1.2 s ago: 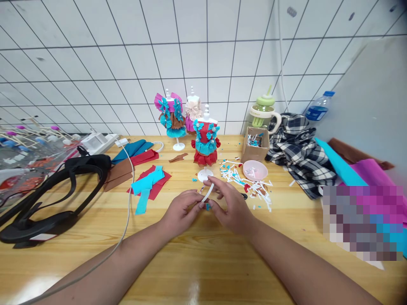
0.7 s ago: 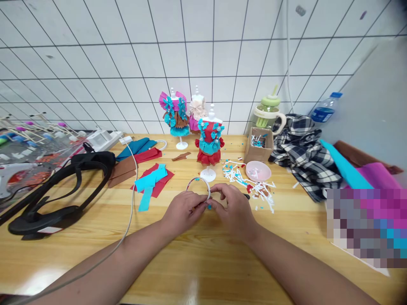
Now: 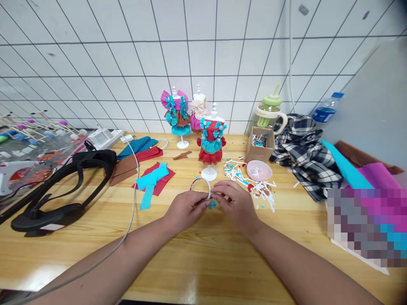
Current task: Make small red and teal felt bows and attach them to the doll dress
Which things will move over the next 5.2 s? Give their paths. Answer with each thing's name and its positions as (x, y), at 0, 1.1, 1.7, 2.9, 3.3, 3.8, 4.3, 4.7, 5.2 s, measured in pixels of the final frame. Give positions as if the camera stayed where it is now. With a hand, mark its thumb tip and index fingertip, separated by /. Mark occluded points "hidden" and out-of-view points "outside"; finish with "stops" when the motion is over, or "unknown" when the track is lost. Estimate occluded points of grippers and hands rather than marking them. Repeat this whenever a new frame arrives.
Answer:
thin white tape roll: (200, 190) (202, 195) (178, 176) (189, 179) stops
small white piece of tape: hidden (213, 202) (211, 210) (211, 201) (209, 191) (211, 200) (205, 199) (206, 196) (208, 202)
left hand: (209, 202)/(213, 201) (204, 199)/(206, 203) (183, 177)/(187, 182) (211, 203)/(212, 205) (207, 197)/(215, 194) (210, 201)/(211, 203) (203, 198)/(207, 201) (203, 199)/(207, 203) (203, 203)/(205, 208)
right hand: (216, 194)/(212, 191) (215, 200)/(214, 203) (218, 208)/(213, 211) (212, 198)/(214, 200) (217, 195)/(214, 193) (214, 200)/(213, 201) (210, 203)/(204, 201) (211, 201)/(207, 199) (212, 203)/(211, 204)

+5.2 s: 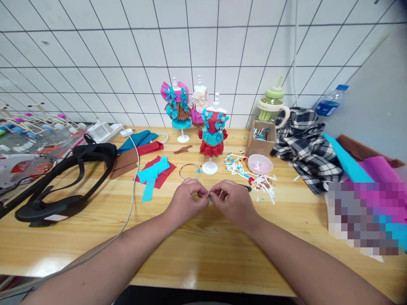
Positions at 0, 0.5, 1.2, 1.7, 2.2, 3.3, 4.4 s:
right hand: (213, 195)/(212, 196) (212, 196)/(211, 196) (216, 189)/(217, 190) (214, 191)/(211, 191) (212, 194)/(206, 192) (211, 194)/(207, 192) (216, 190)/(218, 191)

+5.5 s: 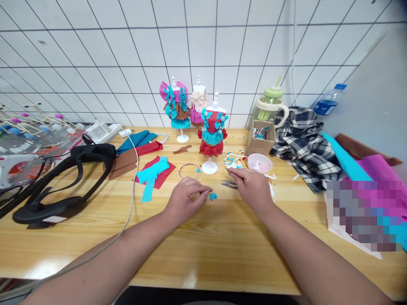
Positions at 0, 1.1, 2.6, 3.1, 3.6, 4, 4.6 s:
small teal felt bow: (213, 196) (213, 196) (214, 202) (211, 196) (210, 192) (205, 187) (208, 187)
left hand: (208, 191)/(212, 192) (210, 194)/(214, 191) (208, 188)/(207, 191) (212, 198)/(210, 197) (209, 192)/(207, 195) (206, 188)/(204, 191) (206, 188)/(203, 190)
right hand: (233, 176)/(226, 172) (216, 185)/(215, 186) (219, 199)/(211, 169) (217, 196)/(219, 162) (216, 191)/(214, 170) (218, 189)/(220, 161) (217, 185)/(216, 170)

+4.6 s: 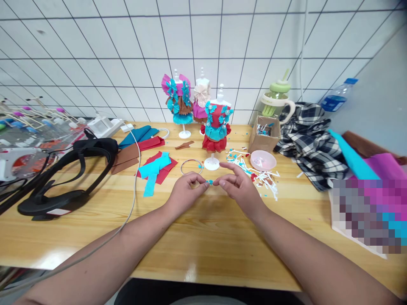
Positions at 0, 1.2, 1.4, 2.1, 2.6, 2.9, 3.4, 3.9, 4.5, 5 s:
small teal felt bow: (211, 182) (209, 180) (207, 179) (205, 178) (204, 175) (203, 174) (212, 182) stops
black thread snips: (249, 183) (249, 183) (249, 183) (240, 183) (236, 179) (229, 177) (229, 188) (229, 188) (229, 188) hidden
left hand: (208, 183)/(205, 186) (208, 181)/(204, 185) (207, 180)/(203, 184) (206, 179)/(201, 183) (204, 177)/(200, 179) (203, 176)/(199, 179) (209, 184)/(210, 184) (209, 183)/(209, 184) (208, 178)/(207, 178) (209, 182)/(207, 184)
right hand: (220, 181)/(219, 166) (237, 163)/(222, 169) (256, 153)/(236, 160) (245, 185)/(245, 183) (247, 179)/(243, 182) (242, 176)/(237, 181) (224, 172)/(222, 170) (217, 164)/(216, 164) (218, 171)/(217, 173) (215, 184)/(214, 186)

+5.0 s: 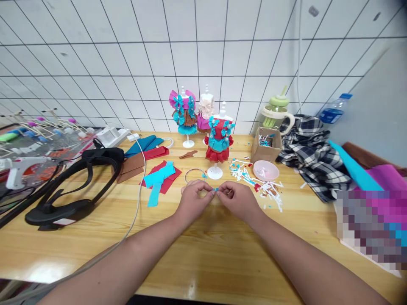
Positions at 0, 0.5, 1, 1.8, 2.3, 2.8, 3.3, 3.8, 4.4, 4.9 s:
left hand: (214, 191)/(212, 194) (214, 190)/(211, 193) (214, 190)/(211, 195) (211, 187)/(210, 190) (214, 189)/(212, 191) (215, 190)/(212, 192) (215, 190)/(213, 192) (216, 190)/(214, 193) (213, 189)/(215, 185) (215, 191)/(212, 195)
right hand: (220, 194)/(219, 196) (220, 191)/(221, 192) (220, 191)/(219, 191) (219, 192)/(214, 191) (220, 188)/(218, 186) (218, 191)/(216, 192) stops

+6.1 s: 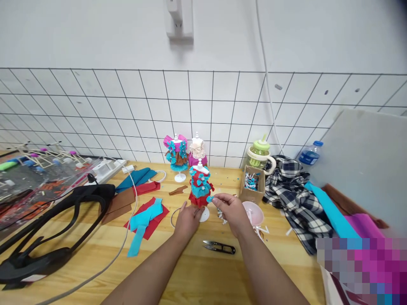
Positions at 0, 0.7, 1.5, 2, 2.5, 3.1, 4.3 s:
mini mannequin in red and teal dress: (200, 186) (206, 184) (209, 186) (200, 184) (205, 186) (205, 187) (205, 190)
right hand: (212, 200)/(211, 200) (215, 195)/(213, 195) (215, 195)/(216, 197) (210, 198)/(210, 201) (213, 197)/(214, 198) (214, 196)/(215, 202) (225, 202)/(222, 203)

